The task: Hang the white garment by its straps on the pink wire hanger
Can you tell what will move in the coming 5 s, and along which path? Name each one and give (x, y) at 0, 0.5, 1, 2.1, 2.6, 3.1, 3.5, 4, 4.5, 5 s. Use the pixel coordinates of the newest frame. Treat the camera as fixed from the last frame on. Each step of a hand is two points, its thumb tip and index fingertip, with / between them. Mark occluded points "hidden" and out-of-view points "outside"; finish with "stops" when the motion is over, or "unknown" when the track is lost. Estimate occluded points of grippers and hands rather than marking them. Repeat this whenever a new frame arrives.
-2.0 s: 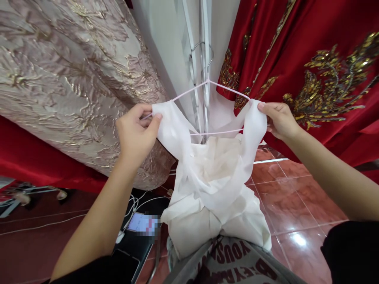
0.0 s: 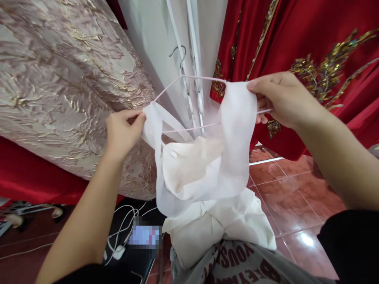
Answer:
white dress with sheer straps: (208, 197) (212, 193) (213, 194) (211, 192) (209, 193) (211, 199) (211, 190) (216, 190) (216, 191) (212, 192)
pink wire hanger: (192, 99) (197, 118) (195, 117) (195, 117) (195, 117) (191, 119) (188, 119) (190, 119) stops
left hand: (144, 118)/(148, 114) (154, 133)/(156, 132) (181, 147)/(152, 131) (172, 145)/(170, 147) (158, 146)/(157, 147) (163, 156)/(161, 150) (177, 142)/(179, 145) (183, 144)/(183, 149) (183, 144)/(184, 149) (185, 142)/(187, 147)
right hand: (243, 90)/(247, 105) (241, 112)/(246, 121) (224, 128)/(238, 112) (228, 133)/(231, 133) (194, 140)/(197, 143) (197, 149)/(191, 145) (221, 137)/(230, 121) (229, 131)/(236, 122) (234, 113)/(241, 103) (238, 153)/(241, 150)

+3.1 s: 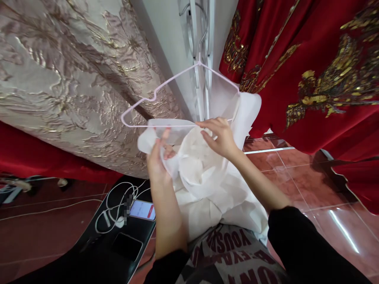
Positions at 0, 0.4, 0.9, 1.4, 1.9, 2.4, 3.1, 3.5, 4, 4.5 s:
white dress with sheer straps: (212, 186) (214, 178) (218, 178) (218, 179) (213, 179) (208, 179) (208, 179) (209, 181) (214, 180) (214, 180)
pink wire hanger: (197, 93) (193, 92) (195, 93) (197, 93) (199, 93) (205, 88) (213, 90) (205, 92) (197, 90) (198, 90)
left hand: (161, 136)/(158, 128) (178, 119)/(180, 125) (186, 123)/(185, 130) (185, 124)/(186, 130) (187, 122)/(189, 128) (167, 147)/(164, 147) (134, 126)/(137, 122) (168, 100)/(171, 105) (158, 98)/(147, 113) (160, 99)/(151, 111)
right hand: (201, 131)/(194, 126) (231, 119)/(245, 100) (239, 113)/(250, 103) (251, 90)/(262, 78) (246, 140)/(250, 137) (239, 134)/(244, 114) (215, 112)/(218, 111) (211, 121)/(212, 125) (257, 115)/(263, 109) (247, 97)/(247, 84)

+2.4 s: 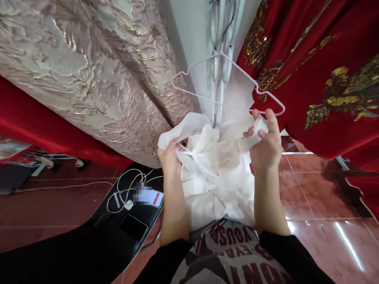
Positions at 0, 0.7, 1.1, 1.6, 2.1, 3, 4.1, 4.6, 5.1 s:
white dress with sheer straps: (217, 174) (216, 174) (218, 176) (222, 175) (223, 176) (219, 174) (222, 180) (219, 180) (224, 180)
pink wire hanger: (224, 80) (230, 84) (224, 85) (214, 83) (214, 83) (216, 81) (216, 86) stops
left hand: (178, 139)/(176, 138) (149, 115)/(152, 111) (185, 91)/(187, 96) (176, 88)/(163, 103) (177, 90)/(167, 102) (196, 102)/(172, 80) (152, 112)/(169, 108) (163, 112)/(169, 120) (160, 111)/(167, 118)
right hand: (254, 131)/(261, 111) (230, 107)/(232, 107) (225, 116)/(226, 120) (273, 114)/(282, 107) (266, 93)/(269, 79) (222, 119)/(217, 122) (212, 120)/(206, 116) (255, 103)/(256, 93) (292, 85)/(283, 96)

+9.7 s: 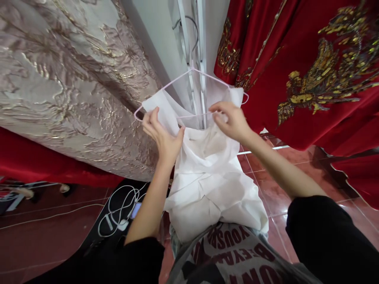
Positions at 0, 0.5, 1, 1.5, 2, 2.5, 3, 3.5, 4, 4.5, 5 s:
left hand: (184, 130)/(159, 108) (179, 136)/(178, 134) (184, 140)/(178, 137) (193, 139)/(188, 131) (118, 127)/(115, 124) (167, 126)/(168, 130) (174, 131)/(175, 134) (177, 135)/(177, 132) (158, 153)/(154, 156) (159, 158)/(143, 158) (133, 160)/(137, 158)
right hand: (211, 116)/(208, 115) (203, 125)/(205, 131) (202, 128)/(205, 133) (202, 128)/(204, 132) (208, 124)/(212, 128) (211, 128)/(210, 118) (244, 93)/(244, 101) (262, 124)/(264, 127) (240, 154)/(243, 150) (253, 148)/(270, 158) (260, 128)/(267, 116)

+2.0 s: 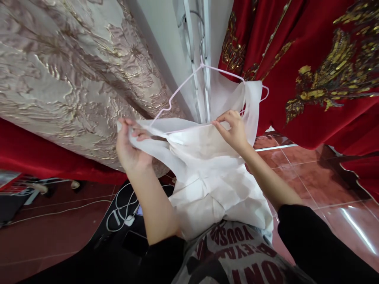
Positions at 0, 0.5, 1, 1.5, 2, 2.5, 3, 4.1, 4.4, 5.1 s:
white dress with sheer straps: (214, 177) (219, 178) (221, 175) (223, 174) (215, 179) (217, 180) (216, 181) (211, 183) (215, 180) (216, 180)
pink wire hanger: (205, 93) (194, 93) (199, 91) (201, 94) (201, 94) (201, 94) (201, 94) (209, 90) (212, 91) (203, 87)
left hand: (124, 124)/(122, 122) (172, 123)/(173, 128) (179, 128)/(180, 132) (182, 132)/(182, 130) (163, 150)/(160, 154) (164, 155)/(148, 155) (139, 157)/(143, 155) (151, 135)/(145, 126) (164, 128)/(154, 112) (168, 101)/(172, 97)
right hand: (213, 121)/(217, 125) (216, 126)/(215, 115) (251, 89)/(251, 97) (269, 122)/(271, 124) (246, 152)/(248, 148) (260, 146)/(277, 156) (267, 125)/(275, 113) (222, 102)/(229, 115) (227, 109)/(237, 119) (240, 107)/(241, 105)

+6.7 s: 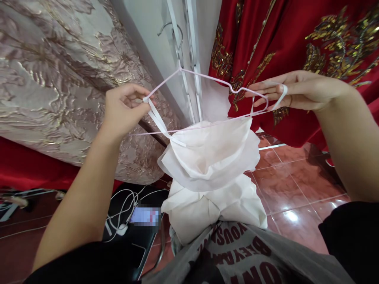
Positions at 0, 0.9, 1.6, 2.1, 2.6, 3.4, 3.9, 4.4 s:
left hand: (153, 107)/(152, 98) (150, 143)/(148, 145) (136, 140)/(134, 135) unknown
right hand: (261, 93)/(250, 91) (230, 114)/(224, 95) (216, 127)/(205, 116) (206, 121)/(202, 123) (210, 122)/(205, 124) (206, 125)/(200, 127) (234, 131)/(232, 131) (233, 135)/(231, 137)

